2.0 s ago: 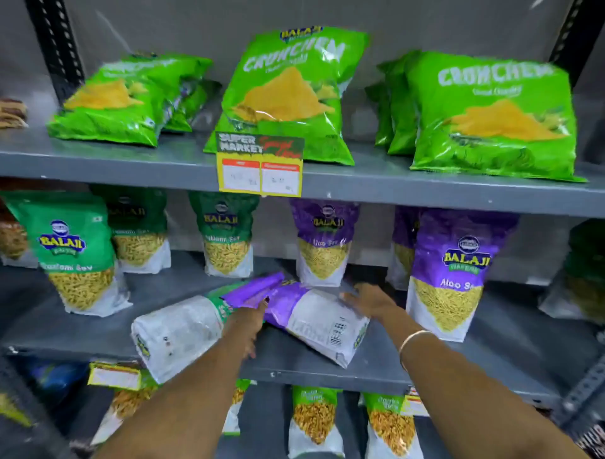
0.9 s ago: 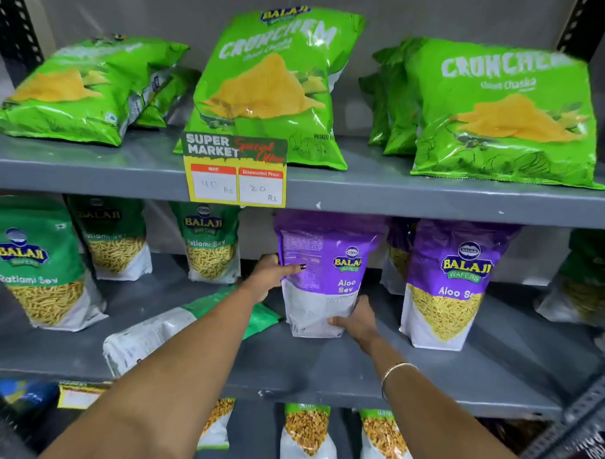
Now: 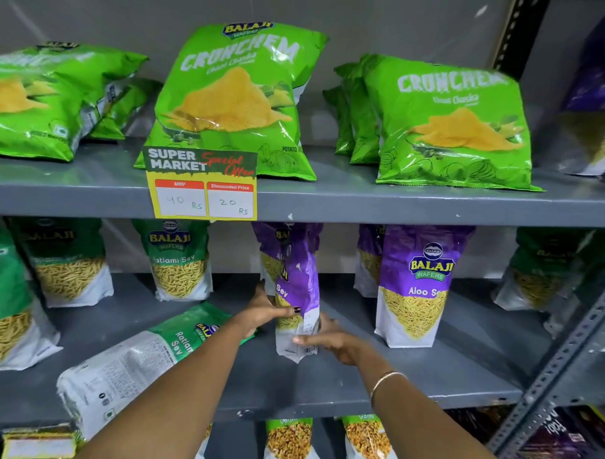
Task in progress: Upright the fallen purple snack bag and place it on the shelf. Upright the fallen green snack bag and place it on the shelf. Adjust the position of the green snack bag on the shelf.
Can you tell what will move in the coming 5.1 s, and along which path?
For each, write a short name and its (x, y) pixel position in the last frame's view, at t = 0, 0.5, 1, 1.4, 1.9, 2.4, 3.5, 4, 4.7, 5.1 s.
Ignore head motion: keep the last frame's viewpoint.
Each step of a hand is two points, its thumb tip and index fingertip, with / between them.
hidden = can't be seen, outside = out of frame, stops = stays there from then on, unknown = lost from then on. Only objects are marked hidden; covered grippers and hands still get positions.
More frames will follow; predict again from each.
purple Aloo Sev snack bag: (294, 289) (303, 284) (300, 282) (307, 281) stops
green Ratlami Sev snack bag: (147, 364) (147, 364) (147, 364) (152, 370) (136, 343) (146, 284) (158, 293) (166, 287) stops
green Ratlami Sev snack bag: (17, 303) (17, 303) (17, 303) (17, 303) (17, 303) (17, 303) (17, 303) (17, 303) (17, 303) outside
left hand: (295, 316)/(269, 287) (283, 311)/(264, 290) (266, 313)/(247, 297) (131, 342)/(127, 356) (105, 354)/(98, 346) (137, 328)/(133, 305) (144, 325)/(145, 311) (143, 323)/(129, 317) outside outside
right hand: (292, 345)/(297, 318) (321, 324)/(320, 302) (317, 326)/(324, 324) (239, 332)/(238, 347) (205, 293)/(200, 291) (182, 245)/(194, 241) (155, 338)/(180, 312) (176, 321)/(195, 295) (70, 357)/(90, 349) outside/(24, 321)

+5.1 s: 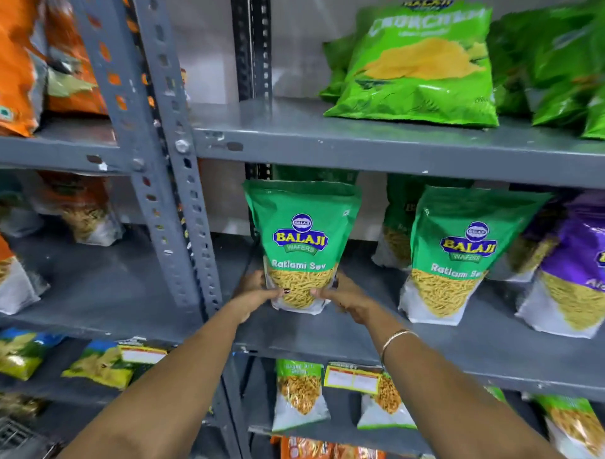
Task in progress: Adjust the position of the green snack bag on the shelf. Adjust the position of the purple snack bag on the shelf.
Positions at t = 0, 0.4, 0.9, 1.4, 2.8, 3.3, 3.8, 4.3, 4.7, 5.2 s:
purple Aloo Sev snack bag: (577, 270) (577, 270) (577, 270) (577, 270) (577, 270) (577, 270) (587, 262) outside outside outside
green Ratlami Sev snack bag: (460, 254) (460, 254) (460, 254) (460, 254) (463, 288) (445, 289) stops
green Ratlami Sev snack bag: (302, 246) (304, 266) (304, 273) (283, 281) (283, 281) (283, 281) (283, 281) (283, 281) (283, 281) hidden
left hand: (283, 295)/(275, 279) (283, 318)/(267, 302) (283, 337)/(269, 318) (414, 330)/(395, 317) (445, 339)/(419, 320) (521, 376)/(509, 383) (564, 319)/(547, 302) outside/(559, 332) outside/(560, 343) outside
right hand: (313, 295)/(319, 274) (316, 319)/(328, 297) (319, 324)/(335, 302) (453, 313)/(479, 299) (473, 342)/(483, 312) (556, 338)/(577, 329) (587, 321)/(576, 302) outside outside outside

